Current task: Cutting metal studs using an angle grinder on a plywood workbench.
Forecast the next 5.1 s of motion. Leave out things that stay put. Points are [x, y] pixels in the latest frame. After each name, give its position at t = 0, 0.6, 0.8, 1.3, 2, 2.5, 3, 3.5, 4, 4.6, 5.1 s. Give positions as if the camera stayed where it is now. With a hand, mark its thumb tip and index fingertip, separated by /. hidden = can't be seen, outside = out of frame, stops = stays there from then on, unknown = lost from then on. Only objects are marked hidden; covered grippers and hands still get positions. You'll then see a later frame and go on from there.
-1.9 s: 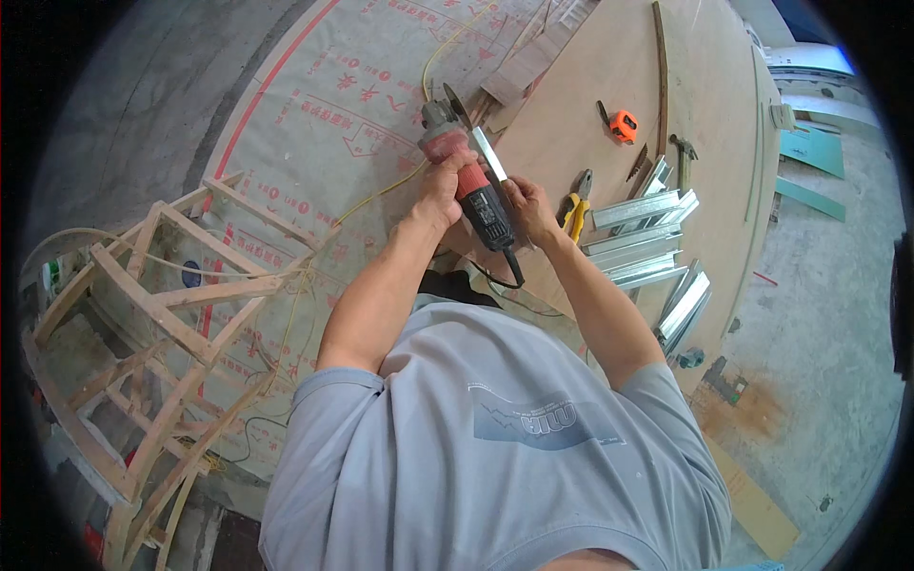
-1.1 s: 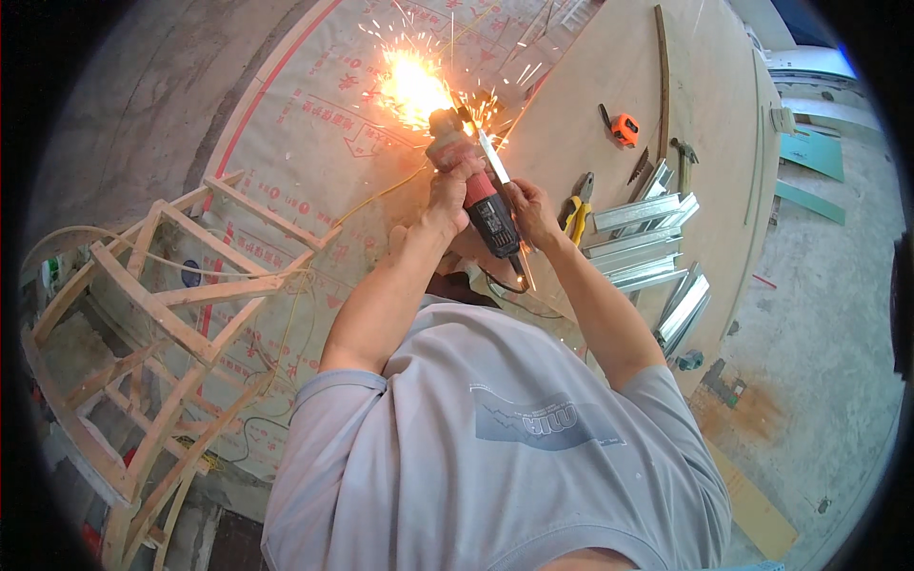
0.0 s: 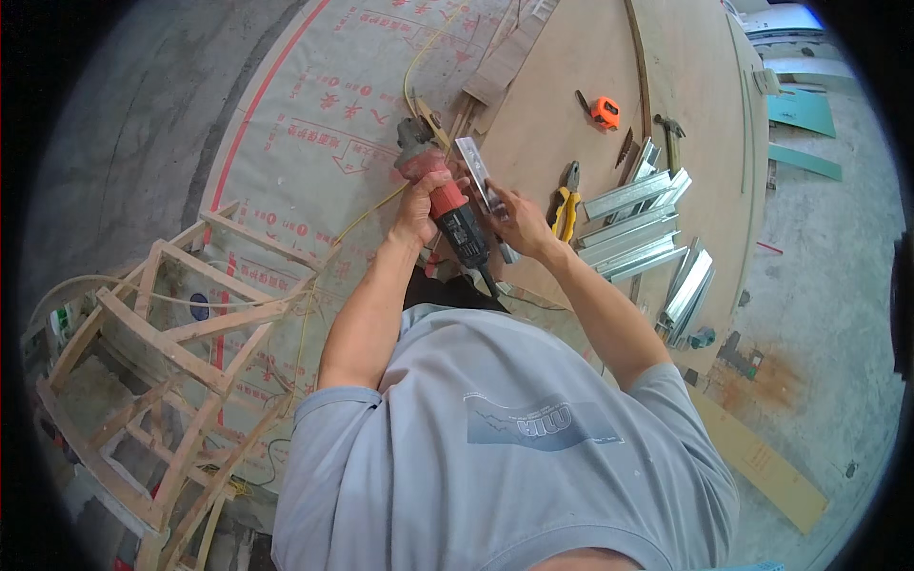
short metal stud: [486, 196] [479, 201] [479, 202] [480, 201] [482, 201] [479, 201] [672, 238] hidden hidden hidden hidden
short metal stud: hidden hidden hidden hidden hidden hidden hidden hidden [646, 229] [508, 191] [498, 191]
left hand: [446, 173]/[445, 161] [449, 174]/[454, 169] [448, 173]/[453, 169] [447, 171]/[452, 169] [452, 180]/[457, 176] [452, 181]/[457, 177] [447, 183]/[455, 171] [447, 183]/[450, 166] [432, 186]/[438, 178] [446, 177]/[451, 177] [452, 170]/[453, 176]
right hand: [494, 216]/[491, 179] [489, 225]/[483, 192] [488, 226]/[484, 193] [489, 224]/[484, 193] [489, 221]/[484, 189] [487, 221]/[485, 186] [652, 247]/[665, 239] [639, 247]/[651, 229] [645, 226]/[659, 224] [501, 182]/[501, 181] [493, 179]/[487, 179]

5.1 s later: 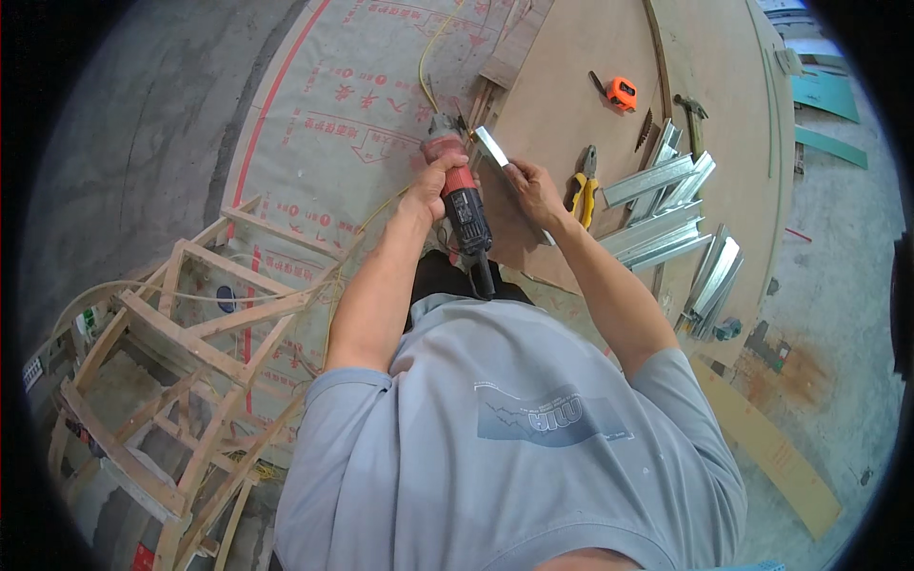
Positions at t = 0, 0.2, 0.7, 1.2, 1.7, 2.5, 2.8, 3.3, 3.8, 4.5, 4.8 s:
red and black angle grinder: [457, 181] [455, 182] [461, 182] [457, 179] [435, 187] [464, 182] [464, 172] [475, 173] [475, 172] [479, 178] [481, 180]
short metal stud: [514, 178] [514, 179] [512, 178] [544, 161] [529, 160] [513, 170] stops
left hand: [465, 159]/[468, 164] [467, 158]/[469, 166] [469, 156]/[470, 160] [457, 154]/[458, 157] [436, 164]/[439, 165] [470, 157]/[469, 157] [465, 146]/[463, 144] [471, 147]/[467, 142] [470, 148]/[467, 144] [479, 155]/[470, 148] [480, 154]/[473, 148]
right hand: [508, 167]/[503, 167] [508, 166]/[504, 168] [508, 166]/[505, 168] [551, 147]/[551, 141] [531, 163]/[531, 160] [514, 169]/[511, 174] stops

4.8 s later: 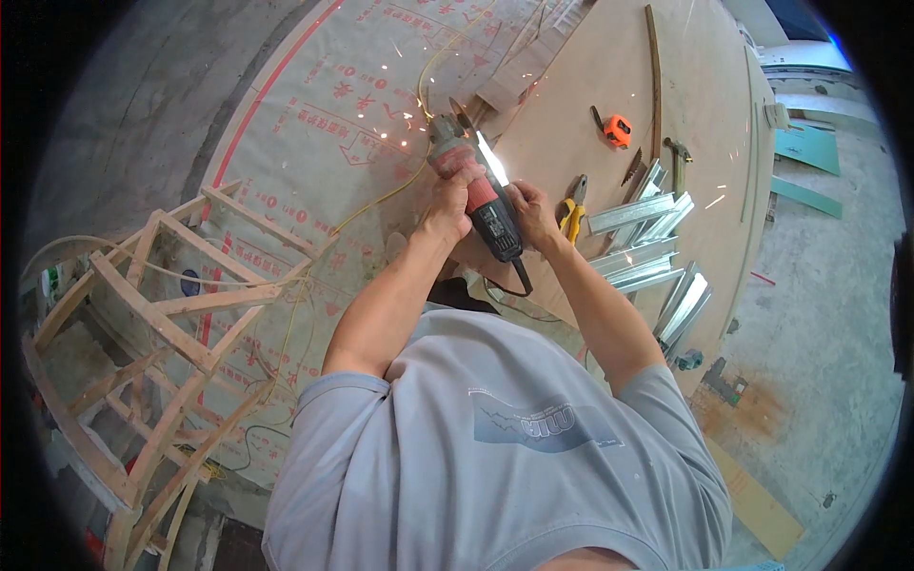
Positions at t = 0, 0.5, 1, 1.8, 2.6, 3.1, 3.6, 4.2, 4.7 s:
red and black angle grinder: [478, 193] [451, 191] [452, 195] [453, 196] [455, 200] [450, 197] [453, 198] [446, 203] [433, 201]
short metal stud: [506, 183] [520, 179] [519, 190] [525, 189] [525, 190] [681, 234] [736, 307] [736, 307] hidden
short metal stud: [630, 213] [630, 213] [630, 213] [630, 213] [630, 213] [630, 213] [630, 213] [628, 206] [575, 185]
left hand: [482, 168]/[475, 161] [455, 169]/[453, 158] [457, 173]/[460, 169] [460, 173]/[464, 170] [461, 179]/[463, 175] [454, 176]/[463, 164] [456, 178]/[460, 170] [450, 182]/[456, 178] [436, 178]/[441, 172]
right hand: [510, 186]/[502, 188] [506, 219]/[512, 178] [496, 231]/[496, 199] [496, 229]/[492, 202] [494, 228]/[492, 199] [574, 226]/[590, 206] [670, 280]/[681, 281] [605, 193]/[606, 202] [581, 191]/[574, 188]

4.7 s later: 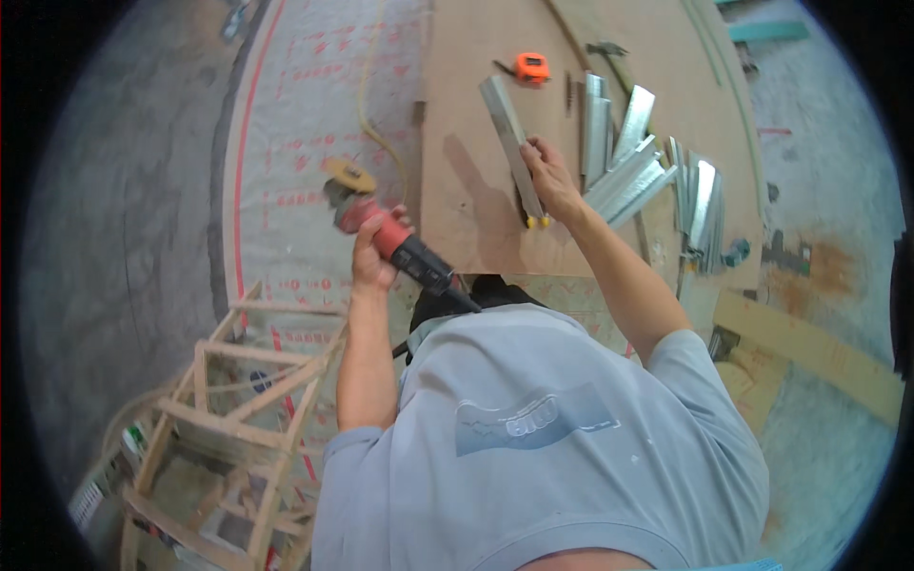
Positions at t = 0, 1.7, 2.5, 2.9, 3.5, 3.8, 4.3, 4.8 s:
red and black angle grinder: [390, 237] [403, 210] [409, 206] [384, 230] [377, 241] [402, 223] [406, 218] [410, 216]
short metal stud: [513, 146] [454, 187] [460, 185] [486, 163] [459, 168] [452, 190] stops
left hand: [378, 218]/[385, 207] [399, 183]/[405, 184] [399, 182]/[405, 183] [374, 205]/[383, 205] [364, 220]/[374, 219] [391, 200]/[401, 201] [397, 192]/[404, 194] [402, 192]/[406, 191]
right hand: [521, 148]/[517, 148] [459, 187]/[458, 192] [460, 186]/[455, 192] [479, 167]/[478, 157] [469, 177]/[466, 171] [459, 190]/[458, 192] stops

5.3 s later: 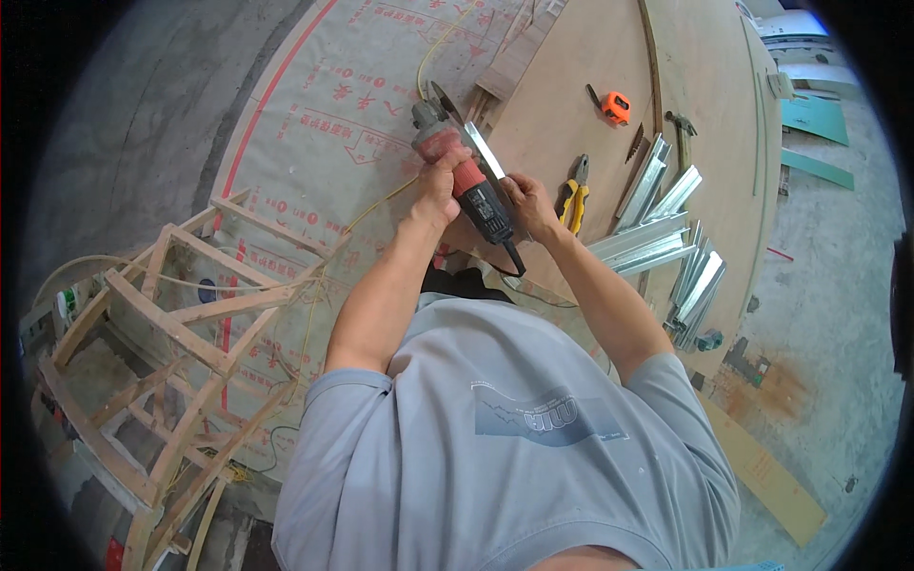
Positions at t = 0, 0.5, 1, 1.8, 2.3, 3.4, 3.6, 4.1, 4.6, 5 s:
red and black angle grinder: [466, 176] [468, 174] [470, 175] [468, 176] [451, 185] [453, 189] [454, 191] [457, 197] [426, 184] [425, 185]
short metal stud: [498, 174] [501, 174] [500, 173] [506, 171] [489, 191] [490, 192] [490, 192] [490, 191] [631, 197] [711, 293]
left hand: [465, 151]/[460, 145] [466, 150]/[459, 143] [466, 151]/[461, 145] [467, 153]/[464, 148] [452, 164]/[452, 154] [457, 166]/[461, 159] [458, 168]/[462, 162] [461, 174]/[463, 169] [426, 165]/[430, 145] [430, 166]/[436, 154]
right hand: [502, 181]/[498, 185] [504, 181]/[500, 185] [504, 179]/[496, 185] [510, 180]/[506, 177] [498, 213]/[497, 176] [496, 212]/[492, 181] [495, 212]/[492, 181] [494, 209]/[491, 178] [615, 214]/[630, 198] [702, 294]/[715, 296]

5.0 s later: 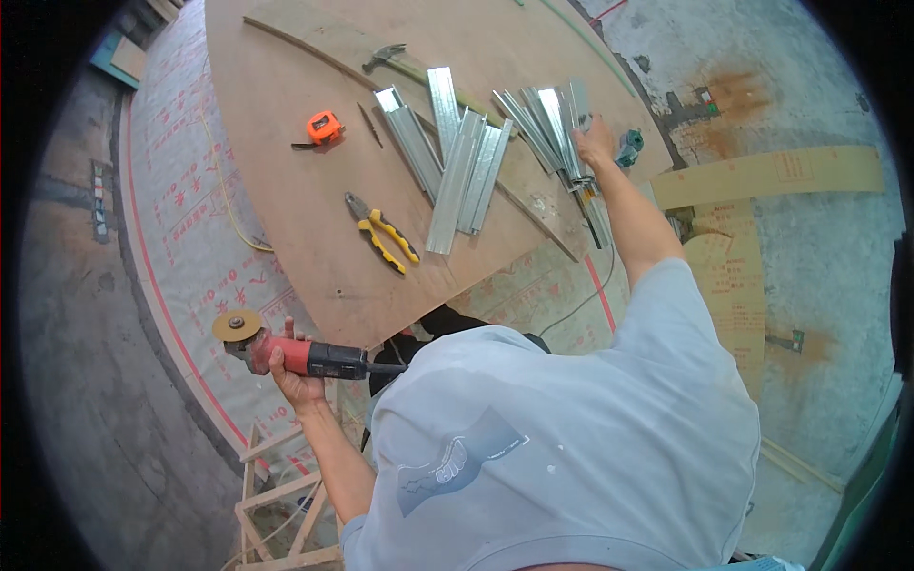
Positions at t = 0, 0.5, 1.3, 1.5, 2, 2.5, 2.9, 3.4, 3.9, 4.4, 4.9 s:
red and black angle grinder: [294, 355] [297, 350] [298, 341] [302, 340] [300, 351] [303, 347] [304, 330] [302, 323] [298, 322] [292, 339] [293, 359]
short metal stud: [528, 131] [533, 131] [549, 135] [549, 135] [549, 135] hidden hidden hidden hidden hidden hidden
short metal stud: [410, 143] [410, 143] [410, 143] [410, 143] [403, 141] [343, 237] [315, 285] [316, 285] [316, 284] [329, 246] [314, 272]
short metal stud: [456, 183] [456, 183] [456, 183] [457, 176] [481, 184] [481, 184] [481, 184] [481, 184] [481, 184] [481, 184] hidden
left hand: [278, 349]/[279, 327] [279, 343]/[284, 326] [281, 331]/[286, 314] [284, 331]/[284, 312] [281, 347]/[282, 328] [282, 340]/[289, 327] [286, 318]/[294, 312] [285, 307]/[294, 303] [278, 307]/[286, 303] [272, 322]/[281, 315] [271, 350]/[279, 341]
right hand: [574, 130]/[588, 116] [528, 145]/[534, 137] [494, 165]/[490, 146] [435, 236]/[425, 220] [414, 178]/[426, 173] [369, 238]/[371, 240] [336, 278]/[338, 275] [333, 278]/[338, 277] [333, 277]/[340, 279] [342, 259]/[343, 250] [330, 252]/[321, 247]

